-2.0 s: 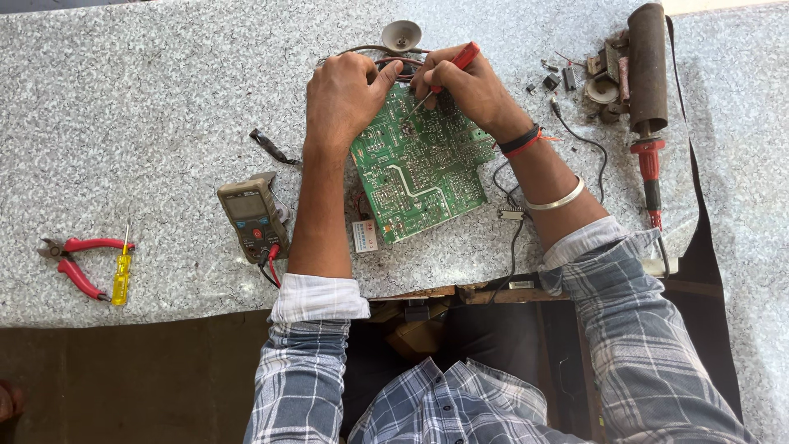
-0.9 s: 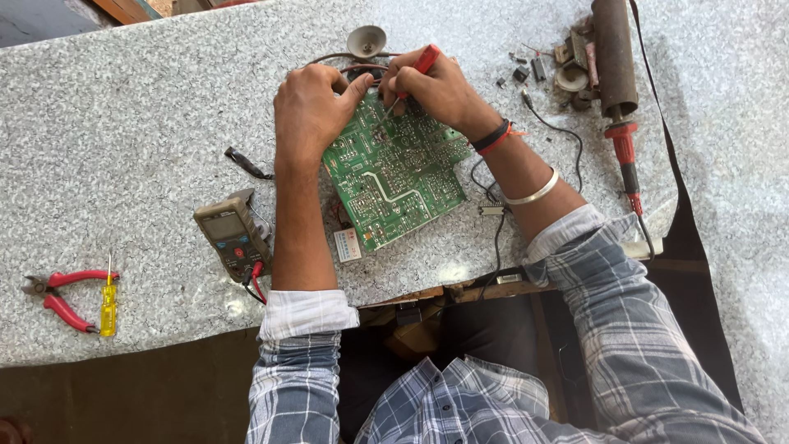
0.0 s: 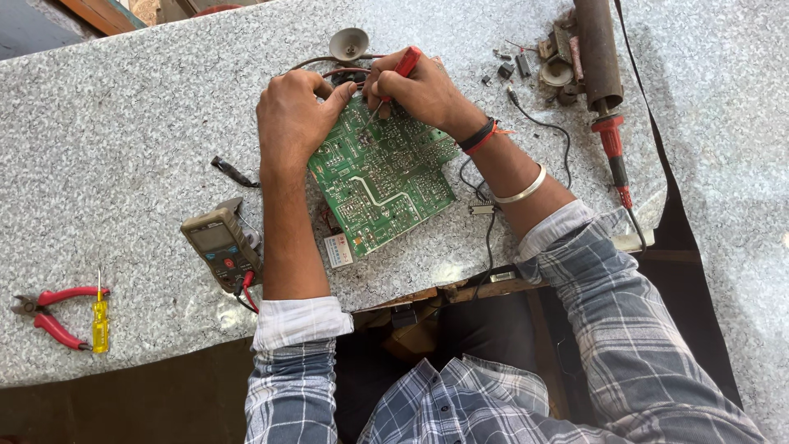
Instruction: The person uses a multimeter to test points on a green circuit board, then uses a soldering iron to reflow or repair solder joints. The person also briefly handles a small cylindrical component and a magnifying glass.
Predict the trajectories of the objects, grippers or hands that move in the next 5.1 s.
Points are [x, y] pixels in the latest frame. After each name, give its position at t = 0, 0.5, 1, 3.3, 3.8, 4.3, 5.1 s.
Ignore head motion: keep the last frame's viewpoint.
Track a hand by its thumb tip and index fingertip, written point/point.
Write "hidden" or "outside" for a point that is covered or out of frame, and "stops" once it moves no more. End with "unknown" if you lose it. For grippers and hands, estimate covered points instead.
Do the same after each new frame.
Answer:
right hand: [381, 81]/[373, 99] [380, 81]/[371, 99] [374, 82]/[367, 100] [385, 56]/[380, 75] [390, 66]/[377, 82] [387, 75]/[370, 91] [385, 76]/[368, 94]

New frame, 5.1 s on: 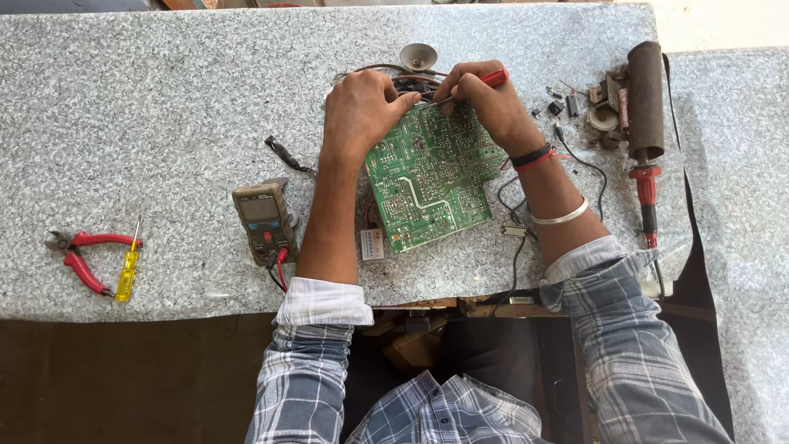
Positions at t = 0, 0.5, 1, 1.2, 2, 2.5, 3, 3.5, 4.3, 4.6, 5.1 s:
green circuit board: [430, 174] [432, 172] [430, 172] [431, 171] [432, 174] [431, 172] [432, 167] [424, 166] [424, 139] [418, 133] [413, 134]
red-handled screwdriver: [475, 86] [478, 85] [475, 85] [476, 83] [476, 86] [475, 83] [470, 79] [467, 77] [468, 82] [468, 84] [451, 89]
left hand: [418, 102]/[393, 107] [422, 100]/[395, 106] [419, 100]/[396, 103] [420, 99]/[396, 102] [420, 101]/[394, 104] [421, 99]/[397, 103] [424, 78]/[407, 73] [428, 93]/[409, 83] [404, 86]/[381, 81] [394, 74]/[367, 70] [389, 71]/[368, 63]

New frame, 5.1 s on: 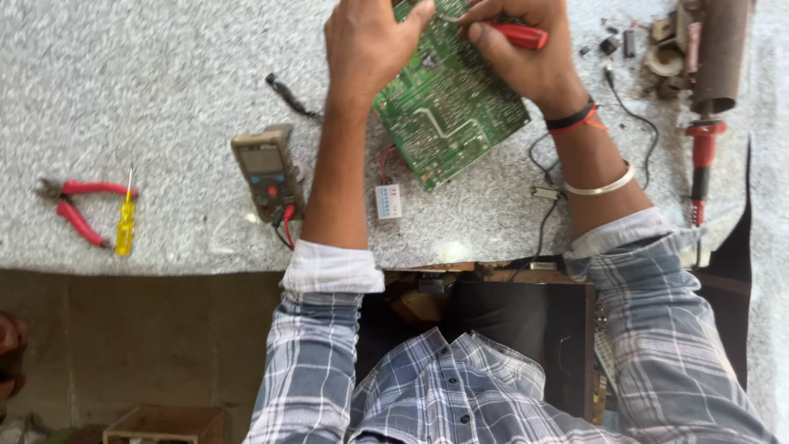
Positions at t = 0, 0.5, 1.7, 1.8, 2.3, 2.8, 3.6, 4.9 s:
green circuit board: [450, 84] [452, 96] [449, 94] [450, 95] [451, 101] [462, 103] stops
red-handled screwdriver: [503, 31] [508, 35] [516, 25] [515, 24] [512, 33] [521, 36] [523, 36] [515, 38]
left hand: [428, 3]/outside [438, 30]/[419, 9] [432, 49]/[423, 6] [431, 48]/[423, 7] [425, 69]/[423, 16] [439, 67]/[433, 19] [439, 66]/[432, 14] [436, 66]/outside
right hand: [477, 30]/[469, 28] [485, 37]/[477, 30] [492, 33]/[471, 31] [490, 31]/[473, 31] [489, 42]/[472, 38] [499, 47]/[483, 41] [499, 39]/[481, 42] [493, 41]/[476, 42]

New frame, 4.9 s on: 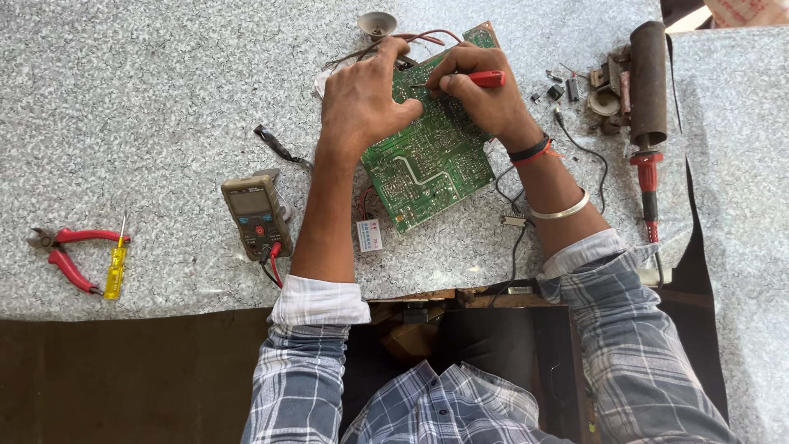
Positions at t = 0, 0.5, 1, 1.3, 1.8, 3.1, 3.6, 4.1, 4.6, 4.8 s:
green circuit board: [428, 138] [432, 137] [443, 138] [446, 136] [447, 137] [440, 141] stops
red-handled screwdriver: [469, 81] [471, 79] [474, 80] [479, 79] [485, 80] [477, 84] stops
left hand: [405, 107]/[399, 54] [420, 92]/[410, 63] [423, 93]/[417, 61] [424, 93]/[419, 61] [433, 93]/[425, 60] [423, 98]/[416, 66] stops
right hand: [450, 85]/[437, 86] [449, 84]/[439, 83] [459, 83]/[447, 82] [463, 81]/[449, 82] [465, 82]/[453, 84] [457, 86]/[445, 88] stops

